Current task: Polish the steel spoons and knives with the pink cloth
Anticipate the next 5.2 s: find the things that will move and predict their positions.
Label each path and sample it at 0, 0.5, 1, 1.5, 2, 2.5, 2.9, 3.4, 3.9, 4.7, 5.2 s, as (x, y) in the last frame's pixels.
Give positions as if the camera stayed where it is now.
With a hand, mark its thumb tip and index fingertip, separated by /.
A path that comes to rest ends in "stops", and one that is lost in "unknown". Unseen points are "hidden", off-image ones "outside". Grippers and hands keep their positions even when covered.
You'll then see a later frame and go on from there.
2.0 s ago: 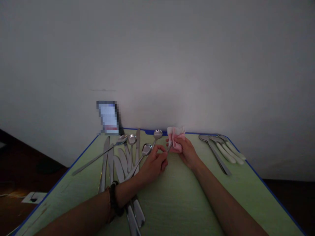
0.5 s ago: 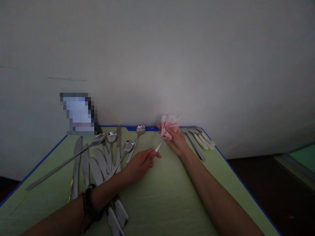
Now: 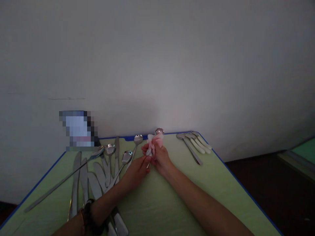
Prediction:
pink and white cloth: (155, 144) (167, 135) (164, 133) (167, 134) (169, 133) (156, 142) (170, 133) (168, 135) (164, 138) (157, 143) (147, 144)
steel spoon: (153, 148) (156, 147) (156, 147) (159, 148) (159, 149) (156, 143) (159, 147) (159, 150) (158, 148) (156, 143) (146, 143)
left hand: (151, 156)/(152, 166) (152, 163)/(155, 159) (149, 157)/(152, 152) (153, 161)/(156, 158) (152, 161)/(148, 172) (150, 156)/(148, 165) (152, 160)/(148, 171) (151, 161)/(145, 176) (151, 160)/(146, 174) (152, 157)/(148, 170) (140, 146)/(141, 149)
right hand: (154, 136)/(148, 143) (167, 130)/(163, 131) (165, 133)/(164, 130) (164, 131)/(162, 131) (168, 129)/(165, 132) (156, 135)/(152, 138) (167, 130)/(164, 133) (164, 133)/(162, 133) (162, 133)/(160, 135) (160, 133)/(153, 139) (150, 146)/(149, 146)

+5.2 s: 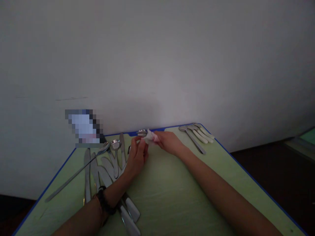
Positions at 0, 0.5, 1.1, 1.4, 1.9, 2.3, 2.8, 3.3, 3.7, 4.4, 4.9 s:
pink and white cloth: (151, 137) (150, 151) (165, 147) (179, 145) (169, 157) (171, 159) (182, 145) (160, 158) (173, 149) (174, 160) (174, 160)
steel spoon: (150, 136) (153, 149) (157, 147) (165, 147) (165, 158) (165, 159) (166, 153) (158, 157) (160, 153) (153, 139) (162, 141)
left hand: (145, 139)/(145, 142) (146, 141)/(146, 150) (144, 138)/(142, 148) (156, 149)/(153, 149) (160, 159)/(157, 160) (161, 161)/(159, 168) (156, 155)/(152, 167) (152, 156)/(148, 168) (153, 152)/(151, 164) (146, 144)/(147, 154) (154, 149)/(156, 147)
right hand: (153, 139)/(153, 139) (155, 154)/(157, 154) (165, 149)/(171, 152) (178, 149)/(189, 149) (165, 165)/(175, 163) (167, 168)/(176, 165) (179, 151)/(187, 153) (159, 162)/(166, 163) (170, 152)/(179, 154) (164, 143)/(161, 129) (173, 141)/(170, 144)

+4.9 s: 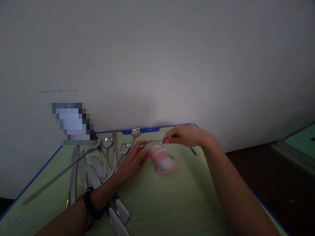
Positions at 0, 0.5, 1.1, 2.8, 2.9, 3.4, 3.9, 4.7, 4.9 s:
steel spoon: (156, 141) (186, 124) (185, 125) (185, 136) (185, 136) (185, 138) stops
left hand: (147, 149)/(149, 146) (151, 154)/(153, 155) (151, 155)/(153, 155) (152, 157)/(154, 157) stops
right hand: (167, 141)/(164, 144) (189, 132)/(188, 132) (191, 130)/(190, 131) (186, 139)/(183, 138) (186, 139)/(183, 137) (187, 141)/(184, 140) (187, 144)/(186, 147) unknown

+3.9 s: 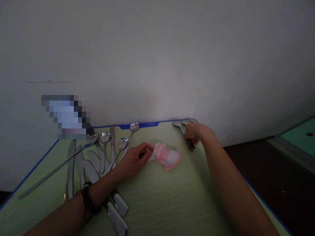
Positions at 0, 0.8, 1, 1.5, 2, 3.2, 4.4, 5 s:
pink and white cloth: (166, 156) (166, 156) (166, 156) (166, 156) (166, 156) (166, 156) (166, 156) (150, 164)
left hand: (151, 152)/(153, 153) (150, 153)/(153, 154) (150, 153)/(152, 153) (151, 153)/(153, 154) (151, 153)/(153, 154) (151, 153)/(153, 155) (150, 152)/(151, 148) (114, 150)/(111, 149)

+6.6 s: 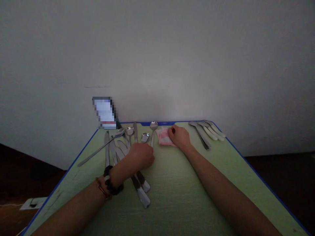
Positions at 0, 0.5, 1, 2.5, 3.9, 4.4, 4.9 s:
pink and white cloth: (165, 137) (166, 135) (163, 132) (179, 127) hidden (182, 129) (180, 128)
steel spoon: (153, 134) (152, 135) (152, 134) (155, 132) (164, 139) (161, 135) (164, 133)
left hand: (151, 153)/(147, 155) (151, 151)/(150, 155) (151, 147)/(148, 152) (153, 149)/(154, 147) (161, 152)/(160, 154) (159, 141)/(162, 147) (159, 140)/(159, 146)
right hand: (170, 128)/(171, 131) (173, 127)/(173, 130) (161, 135)/(166, 130) (187, 127)/(182, 133) unknown

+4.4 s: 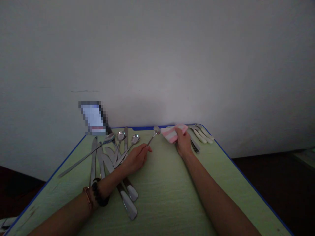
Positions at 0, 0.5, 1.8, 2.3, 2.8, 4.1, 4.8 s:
pink and white cloth: (172, 133) (169, 132) (171, 129) (160, 131) (162, 132) (161, 131) (165, 129)
steel spoon: (151, 140) (154, 137) (154, 138) (155, 142) (156, 143) stops
left hand: (148, 146)/(151, 152) (148, 145)/(148, 151) (150, 146)/(153, 150) (151, 149)/(153, 152) (152, 151)/(153, 154) (152, 153)/(152, 158) unknown
right hand: (175, 127)/(175, 131) (174, 127)/(170, 127) (171, 128)/(171, 125) (166, 129)/(162, 126) (164, 130)/(163, 135) (159, 132)/(159, 133) (162, 129)/(161, 128)

